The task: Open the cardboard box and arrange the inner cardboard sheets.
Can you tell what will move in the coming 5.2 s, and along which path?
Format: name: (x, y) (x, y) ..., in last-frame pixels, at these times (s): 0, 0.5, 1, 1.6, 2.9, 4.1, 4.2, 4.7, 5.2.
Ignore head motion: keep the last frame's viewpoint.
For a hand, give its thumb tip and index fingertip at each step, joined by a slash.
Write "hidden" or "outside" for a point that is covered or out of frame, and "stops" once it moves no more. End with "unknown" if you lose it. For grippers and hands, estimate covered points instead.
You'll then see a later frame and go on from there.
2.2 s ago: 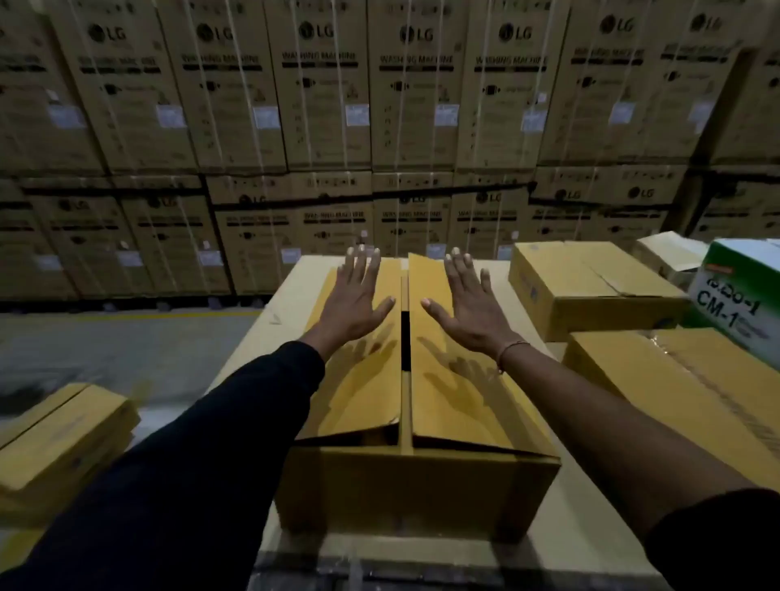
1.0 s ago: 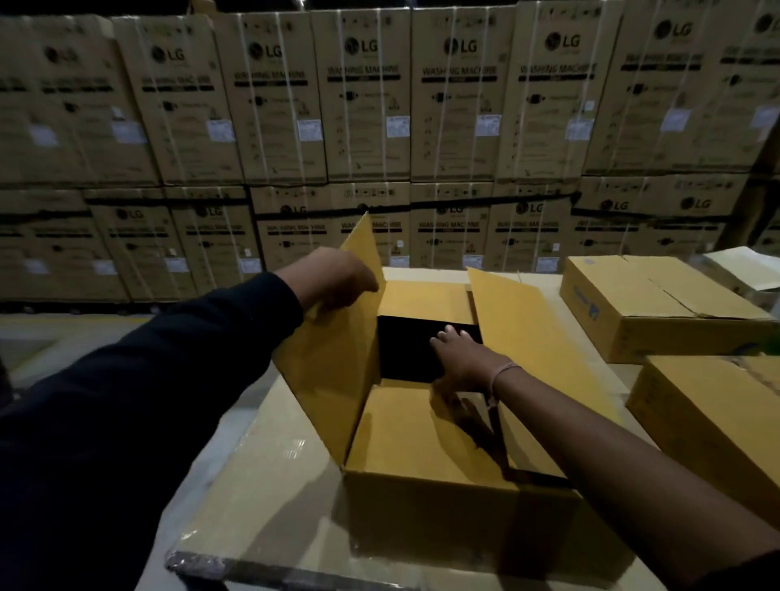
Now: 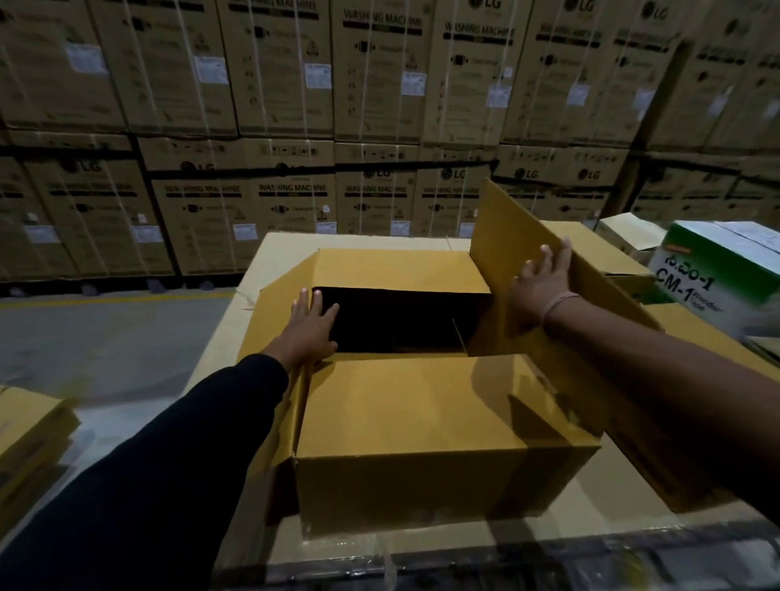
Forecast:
large yellow cardboard box: (420, 384) (418, 386) (409, 367) (405, 365) (422, 380) (396, 397) (401, 400) (373, 386) (352, 353)
left hand: (334, 343)/(334, 301) (347, 328)/(341, 282) (382, 267)/(382, 224) (388, 273)/(386, 240) (332, 341)/(340, 345) (389, 396)/(369, 348) (420, 389)/(401, 343) (491, 365)/(475, 327) (552, 334)/(539, 301)
right hand: (508, 325)/(522, 281) (502, 328)/(523, 314) (493, 308)/(509, 297) (495, 304)/(506, 293) (527, 270)/(536, 294) (530, 496)/(514, 429) (533, 459)/(512, 406) (541, 388)/(538, 331) (559, 339)/(564, 325)

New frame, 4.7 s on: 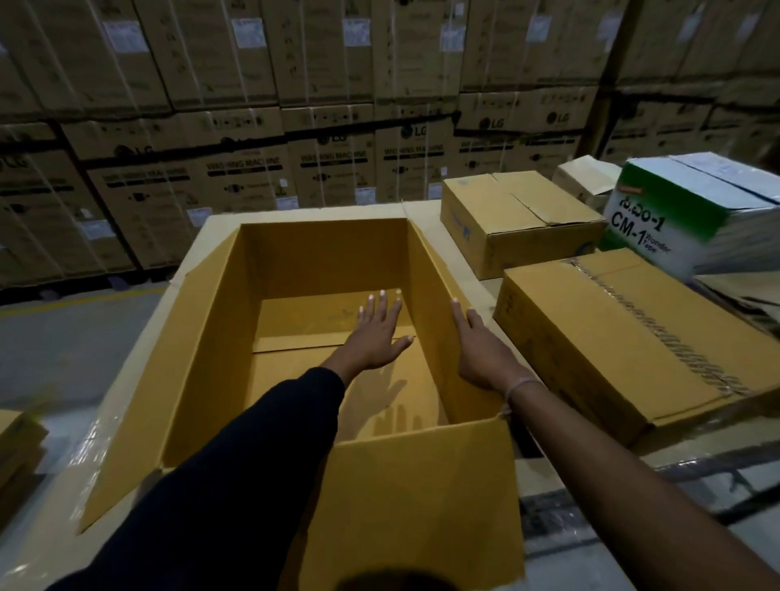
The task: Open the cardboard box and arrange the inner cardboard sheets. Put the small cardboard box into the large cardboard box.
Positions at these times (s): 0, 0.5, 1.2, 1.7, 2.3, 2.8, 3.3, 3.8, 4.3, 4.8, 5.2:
large yellow cardboard box: (323, 366) (329, 447) stops
small plain cardboard box: (518, 219) (518, 219) (518, 219) (518, 219) (522, 220) (531, 195) (545, 146) (471, 137) (328, 209) (336, 307) (336, 328)
left hand: (412, 337)/(397, 299) (470, 298)/(459, 264) (525, 257)/(501, 232) (518, 222)/(491, 212) (508, 218)/(475, 215) (515, 180)/(485, 175) (521, 134)/(487, 125) (422, 123)/(384, 106) (227, 204)/(190, 188) (244, 328)/(216, 312) (267, 357)/(245, 350)
right hand: (463, 356)/(458, 296) (474, 304)/(487, 287) (579, 257)/(591, 238) (574, 214)/(587, 202) (563, 209)/(588, 209) (583, 176)/(605, 178) (616, 131)/(633, 130) (551, 120)/(578, 115) (406, 200)/(440, 187) (398, 310)/(433, 288) (390, 340)/(423, 325)

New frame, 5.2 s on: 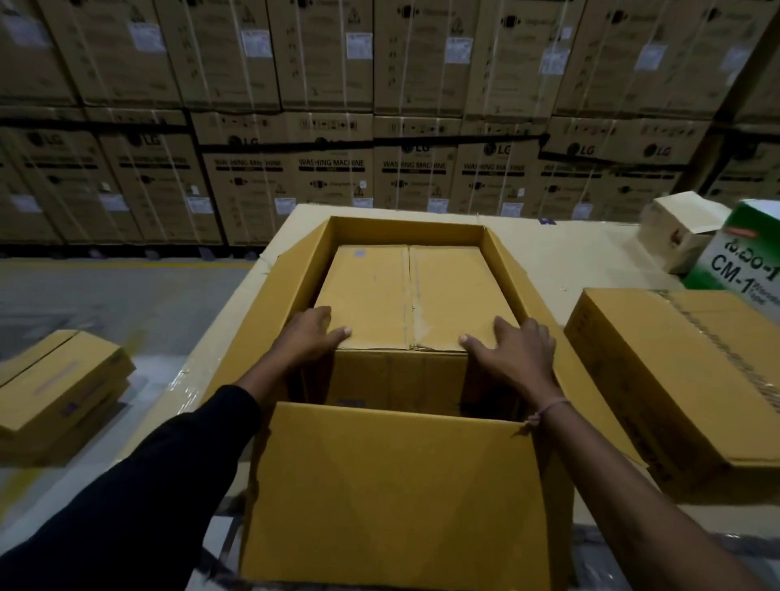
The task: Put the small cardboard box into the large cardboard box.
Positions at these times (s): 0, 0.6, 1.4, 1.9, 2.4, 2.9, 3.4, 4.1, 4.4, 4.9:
small plain cardboard box: (408, 319) (403, 329) (408, 325) (396, 329) (403, 330) (393, 325) (410, 322) (409, 330) (411, 315) (413, 310)
left hand: (349, 331)/(329, 322) (392, 361)/(375, 338) (417, 316)/(399, 310) (318, 258)/(322, 242) (309, 292)/(298, 264) (321, 292)/(311, 274) (328, 288)/(324, 264) (376, 311)/(383, 278) (384, 260)/(389, 217) (391, 250)/(395, 210)
right hand: (465, 336)/(497, 330) (438, 385)/(478, 350) (445, 366)/(475, 341) (446, 370)/(474, 340) (354, 356)/(363, 331) (393, 317)/(424, 279) (471, 313)/(494, 278) (474, 296)/(483, 272) (467, 286)/(487, 246) (437, 310)/(453, 319)

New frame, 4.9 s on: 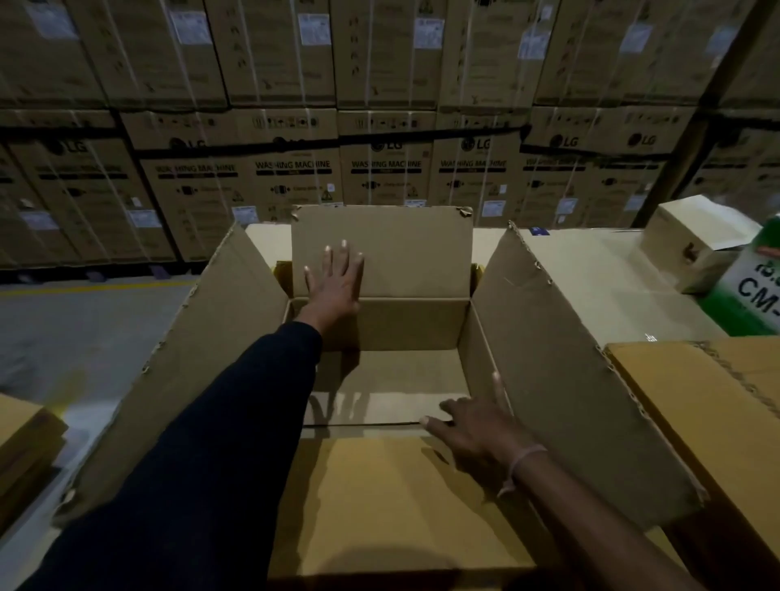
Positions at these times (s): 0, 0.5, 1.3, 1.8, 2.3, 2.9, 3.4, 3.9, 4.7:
small plain cardboard box: (390, 396) (391, 391) (384, 417) (388, 421) (380, 421) (382, 414) (381, 416) (375, 420) (324, 397)
left hand: (356, 307)/(359, 253) (348, 291)/(344, 263) (299, 385)/(301, 335) (218, 345)/(199, 314) (194, 360)/(172, 351) (227, 380)/(205, 335) (264, 387)/(255, 336) (357, 384)/(326, 301) outside/(748, 303)
right hand: (423, 409)/(444, 404) (455, 370)/(476, 392) outside/(463, 462) (568, 402)/(588, 360) (583, 374)/(593, 363) (543, 419)/(577, 343) (504, 404)/(523, 329) (506, 393)/(549, 310) outside

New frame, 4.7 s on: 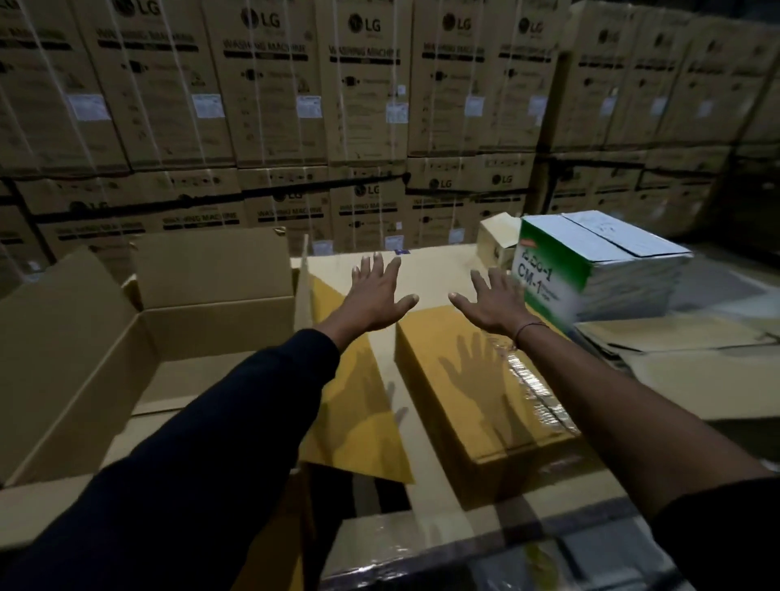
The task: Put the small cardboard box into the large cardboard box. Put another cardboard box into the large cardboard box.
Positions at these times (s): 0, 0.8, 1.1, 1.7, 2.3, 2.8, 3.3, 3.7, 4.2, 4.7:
yellow cardboard box with printed tape: (487, 390) (487, 390) (500, 385) (507, 286) (441, 177) (221, 161) (164, 263) (198, 341) (211, 355) (222, 380)
left hand: (415, 294)/(393, 255) (483, 381)/(434, 358) (479, 371)/(430, 353) (488, 269)/(441, 245) (398, 139)/(352, 129) (130, 115)/(75, 99) (60, 233)/(22, 216) (109, 320)/(81, 306) (132, 342)/(106, 327) (158, 397)/(142, 375)
right hand: (452, 293)/(476, 270) (543, 372)/(563, 349) (533, 368)/(556, 351) (551, 273)/(577, 254) (488, 148)/(515, 120) (243, 116)/(280, 94) (162, 238)/(210, 209) (193, 327)/(238, 303) (213, 343)/(251, 320) (214, 404)/(258, 364)

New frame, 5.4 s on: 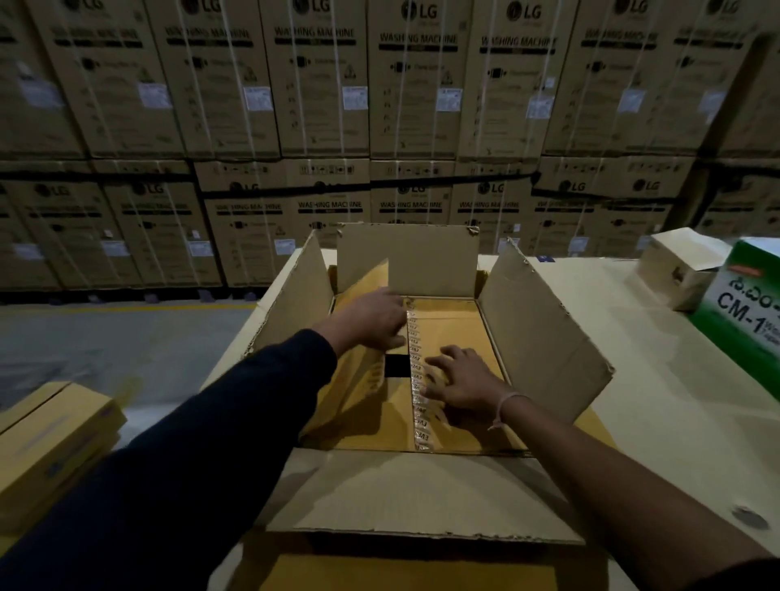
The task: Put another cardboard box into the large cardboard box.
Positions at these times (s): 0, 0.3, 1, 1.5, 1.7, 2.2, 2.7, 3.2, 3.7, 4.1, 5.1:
yellow cardboard box with printed tape: (412, 372) (402, 372) (410, 372) (419, 371) (426, 377) (424, 366) (421, 362) (408, 373) (407, 389) stops
left hand: (405, 338)/(391, 332) (301, 314)/(311, 312) (318, 339)/(322, 332) (415, 380)/(399, 366) (411, 356)/(406, 309) (404, 289)/(406, 254) (390, 277)/(395, 253) (364, 300)/(370, 269) (345, 351)/(357, 310) (338, 370)/(345, 321) (328, 351)/(304, 315)
right hand: (422, 387)/(427, 356) (380, 402)/(384, 395) (515, 350)/(519, 339) (496, 370)/(506, 349) (486, 360)/(495, 338) (455, 386)/(468, 361) (445, 348)/(466, 344) (499, 441)/(482, 388) (475, 433)/(471, 371) (499, 366)/(510, 324) (520, 366)/(520, 323)

